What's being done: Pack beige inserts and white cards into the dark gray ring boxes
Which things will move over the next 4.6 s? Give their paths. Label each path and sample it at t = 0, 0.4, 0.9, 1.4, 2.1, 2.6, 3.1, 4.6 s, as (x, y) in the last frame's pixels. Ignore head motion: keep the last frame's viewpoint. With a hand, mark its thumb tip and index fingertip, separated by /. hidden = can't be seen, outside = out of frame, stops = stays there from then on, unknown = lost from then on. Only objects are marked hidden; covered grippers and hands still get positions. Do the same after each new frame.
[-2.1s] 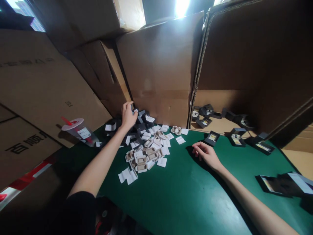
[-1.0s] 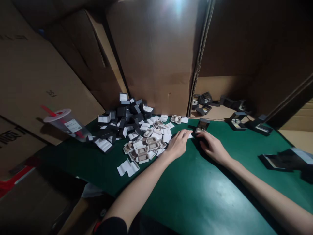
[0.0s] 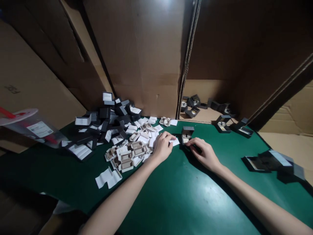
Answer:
dark gray ring box: (187, 135) (187, 136) (187, 139) (187, 139) (186, 139) (185, 142) stops
white folded card: (175, 142) (180, 141) (180, 141) (186, 143) (185, 147) (186, 144) stops
left hand: (171, 142)/(176, 140) (178, 144)/(180, 136) (179, 142)/(175, 132) (187, 150)/(180, 133) (190, 160)/(182, 132) (186, 155)/(180, 130) (186, 157)/(180, 130) (188, 156)/(183, 131)

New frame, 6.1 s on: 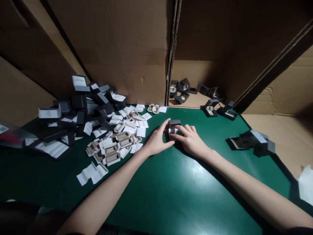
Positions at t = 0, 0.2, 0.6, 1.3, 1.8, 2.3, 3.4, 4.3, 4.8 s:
dark gray ring box: (174, 129) (174, 130) (174, 130) (170, 132) (169, 133) (175, 129) (176, 127) (174, 133) (174, 136)
white folded card: (173, 131) (173, 131) (173, 132) (168, 133) (166, 135) (174, 131) hidden (171, 136) hidden
white card: hidden hidden hidden hidden hidden (147, 118) (174, 134) (179, 136) (174, 136)
left hand: (174, 142)/(170, 118) (174, 142)/(170, 118) (173, 143)/(171, 120) (168, 133)/(169, 126) (165, 138)/(170, 128) (150, 128)/(154, 122) (174, 142)/(176, 125) (179, 146)/(171, 121) (180, 145)/(172, 123)
right hand: (182, 138)/(171, 136) (182, 136)/(172, 135) (182, 135)/(175, 136) (180, 139)/(171, 139) (178, 141)/(169, 140) (184, 136)/(174, 134) (180, 135)/(181, 132) (182, 133)/(183, 132) (180, 135)/(178, 134)

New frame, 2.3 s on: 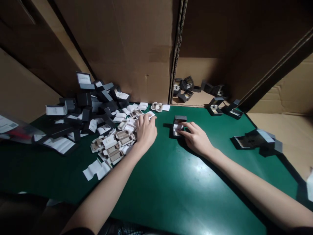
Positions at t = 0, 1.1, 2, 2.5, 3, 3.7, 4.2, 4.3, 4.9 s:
dark gray ring box: (179, 127) (180, 125) (178, 131) (178, 133) (178, 133) (183, 134) (183, 137) (183, 137) (185, 134)
white card: (150, 116) (178, 132) (182, 134) (178, 134) (178, 135) (180, 137) (182, 139) stops
left hand: (153, 125)/(158, 119) (178, 139)/(180, 123) (182, 143)/(175, 119) (184, 143)/(176, 121) (185, 144)/(177, 121) (187, 150)/(181, 121) (188, 152)/(183, 123) (188, 150)/(182, 123) (164, 127)/(157, 116)
right hand: (188, 134)/(178, 132) (184, 133)/(185, 130) (186, 130)/(187, 130) (184, 133)/(182, 131) (185, 132)/(182, 131) (183, 131)/(183, 127) (183, 133)/(185, 132) (183, 133)/(184, 131) (186, 131)/(185, 129)

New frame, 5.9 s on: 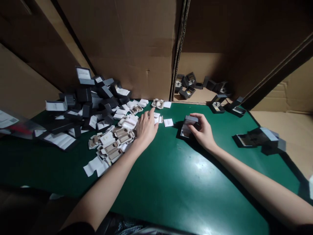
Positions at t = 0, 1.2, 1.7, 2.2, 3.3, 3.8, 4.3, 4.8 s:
dark gray ring box: (188, 127) (186, 135) (185, 135) (187, 134) (187, 132) (186, 132) (188, 135) (187, 138)
white card: (186, 129) (184, 137) (183, 135) (185, 134) (185, 132) (184, 132) (185, 133) (186, 135)
beige and white ring insert: (158, 103) (158, 103) (157, 103) (157, 104) (170, 129) (173, 130) (182, 124) (187, 122)
left hand: (156, 123)/(154, 109) (159, 119)/(165, 115) (162, 108)/(162, 105) (158, 105)/(157, 99) (177, 115)/(177, 111) (172, 135)/(174, 127) (176, 128)/(188, 111) (182, 125)/(197, 97)
right hand: (190, 125)/(190, 117) (183, 131)/(183, 125) (184, 127)/(182, 125) (185, 125)/(185, 125) (186, 124)/(186, 120) (187, 124)/(186, 121) (185, 128)/(184, 118) (184, 130)/(185, 118)

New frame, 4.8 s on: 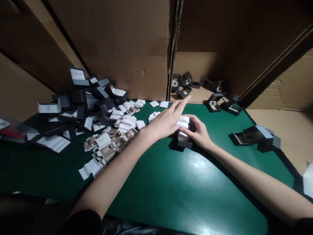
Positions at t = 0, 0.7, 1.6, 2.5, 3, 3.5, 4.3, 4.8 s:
dark gray ring box: (184, 138) (179, 134) (176, 123) (181, 122) (181, 123) (184, 123) (182, 128) (185, 129)
white card: (183, 135) (179, 134) (175, 126) hidden hidden hidden hidden hidden
beige and white ring insert: (183, 122) (188, 118) (193, 121) (184, 129) (183, 131) (181, 131) (180, 129) (182, 129)
left hand: (179, 125)/(192, 97) (179, 127)/(181, 123) (172, 118)/(173, 114) (178, 123)/(178, 118) (178, 124)/(179, 119) (178, 122)/(179, 119) (181, 131)/(183, 128) (180, 129)/(182, 129)
right hand: (181, 130)/(182, 118) (189, 122)/(190, 113) (196, 125)/(193, 122) (187, 134)/(182, 131) (185, 135)/(180, 130) (189, 130)/(184, 130) (188, 132)/(185, 131) (188, 131)/(187, 132)

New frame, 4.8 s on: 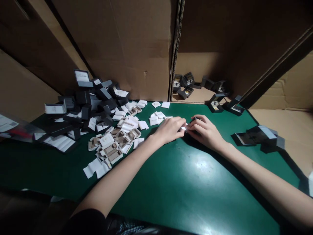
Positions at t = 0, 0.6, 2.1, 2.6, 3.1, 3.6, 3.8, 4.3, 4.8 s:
dark gray ring box: (186, 129) (188, 129) (191, 118) (190, 118) (191, 117) (191, 118) (191, 117) (189, 120) (186, 121)
white card: hidden hidden hidden hidden hidden (204, 115) (205, 114) (200, 116) (197, 119)
beige and white ring insert: (184, 129) (185, 129) (189, 122) (189, 122) (190, 123) (191, 124) (191, 124) (189, 126) (185, 121)
left hand: (182, 130)/(184, 129) (183, 131)/(183, 131) (185, 132)/(189, 131) (185, 134)/(191, 130) (184, 135)/(189, 132) (185, 134)/(194, 129) (186, 134)/(194, 129) (187, 134)/(193, 131) (192, 134)/(185, 111)
right hand: (190, 131)/(189, 132) (190, 132)/(190, 133) (195, 125)/(192, 122) (196, 125)/(187, 121) (196, 126)/(189, 124) (206, 115)/(206, 114) (207, 114)/(207, 113) (201, 119)/(202, 116) (198, 123)/(199, 118)

